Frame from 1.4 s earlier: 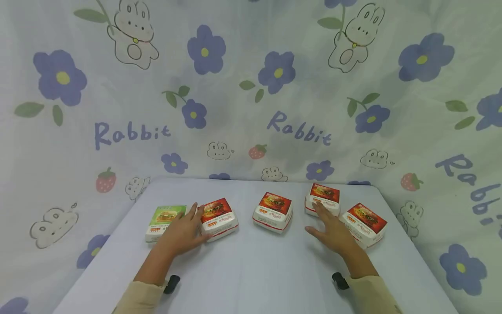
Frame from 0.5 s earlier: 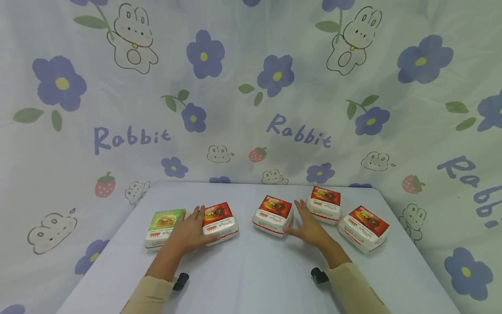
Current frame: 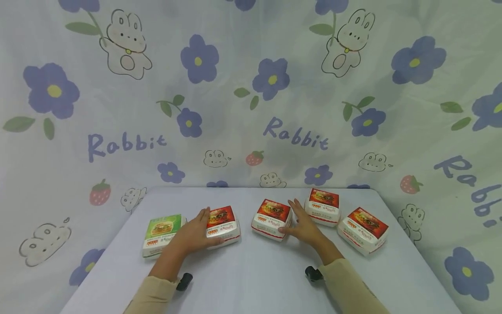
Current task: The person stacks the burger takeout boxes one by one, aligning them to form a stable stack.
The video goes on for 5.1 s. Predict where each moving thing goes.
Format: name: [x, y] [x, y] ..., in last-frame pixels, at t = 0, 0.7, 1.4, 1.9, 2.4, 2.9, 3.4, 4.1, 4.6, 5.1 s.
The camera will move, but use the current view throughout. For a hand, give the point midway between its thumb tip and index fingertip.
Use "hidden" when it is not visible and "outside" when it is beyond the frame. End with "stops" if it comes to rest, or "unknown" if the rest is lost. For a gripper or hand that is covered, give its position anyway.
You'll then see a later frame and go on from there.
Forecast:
red and white burger box: [222, 226] [225, 225] [225, 226] [225, 224] [224, 215] [227, 208] [235, 205] [248, 204] [256, 204] [261, 206]
red and white burger box: [272, 219] [271, 219] [270, 219] [271, 222] [271, 222] [271, 222] [271, 223] [271, 226] [270, 233] [270, 233]
left hand: [208, 225] [211, 225] [209, 227] [207, 225] [207, 217] [210, 209] [219, 206] [233, 204] [241, 204] [245, 205]

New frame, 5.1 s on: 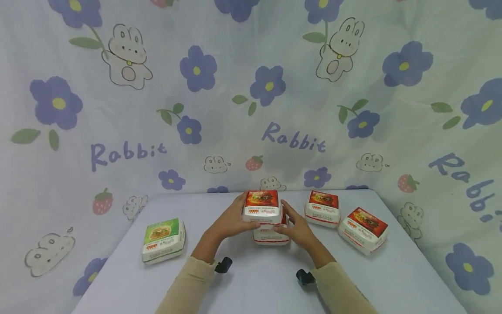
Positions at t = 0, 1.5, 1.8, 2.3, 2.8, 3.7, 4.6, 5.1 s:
red and white burger box: [262, 208] [272, 211] stops
left hand: [246, 208] [254, 211] [255, 211] [255, 212] [254, 213] [241, 215] [190, 230] [162, 231]
right hand: [269, 215] [279, 216] [280, 216] [280, 217] [280, 217] [280, 215] stops

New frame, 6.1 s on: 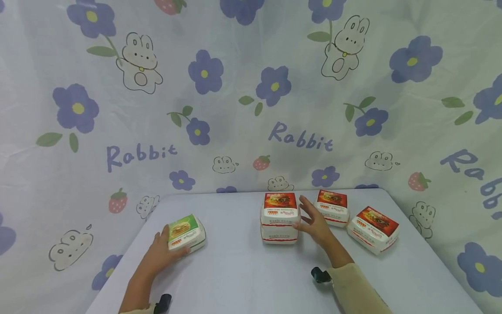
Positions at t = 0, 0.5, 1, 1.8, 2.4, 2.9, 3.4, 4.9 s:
green and white burger box: [186, 235] [189, 233] [192, 232] [208, 217] [212, 207] [214, 201] [223, 195] [266, 189]
left hand: [167, 239] [165, 235] [171, 236] [186, 219] [191, 209] [193, 203] [203, 196] [246, 186]

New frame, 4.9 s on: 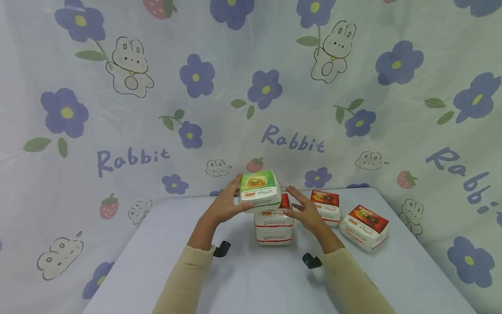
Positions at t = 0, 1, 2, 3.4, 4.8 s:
green and white burger box: [260, 190] [270, 190] [275, 189] [274, 192] [274, 193]
left hand: [239, 188] [250, 187] [252, 191] [250, 197] [250, 199]

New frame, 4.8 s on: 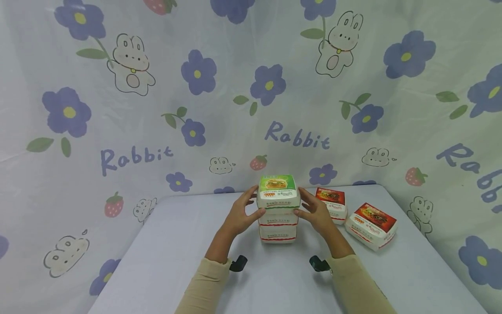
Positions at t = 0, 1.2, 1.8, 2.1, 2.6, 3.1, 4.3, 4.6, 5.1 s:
red and white burger box: [332, 203] [332, 203] [332, 203] [332, 203] [332, 203] [331, 203] [318, 202] stops
red and white burger box: [371, 226] [371, 226] [371, 226] [371, 226] [371, 226] [390, 225] [394, 227] stops
right hand: [288, 200] [288, 200] [298, 206] [308, 208] [327, 206] [332, 207] [321, 210] [325, 205] [317, 201]

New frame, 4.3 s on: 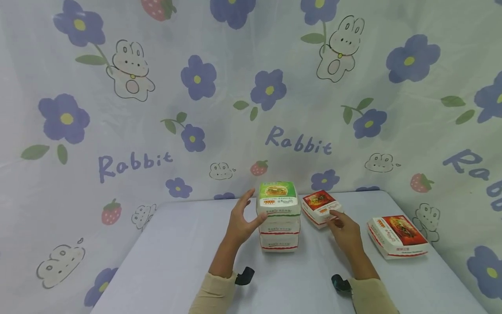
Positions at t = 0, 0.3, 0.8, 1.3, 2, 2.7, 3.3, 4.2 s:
red and white burger box: [321, 208] [321, 208] [319, 209] [319, 208] [322, 203] [323, 187] [324, 173] [316, 168]
right hand: [323, 217] [327, 212] [319, 207] [317, 211] [322, 203] [327, 189] [328, 173] [320, 166]

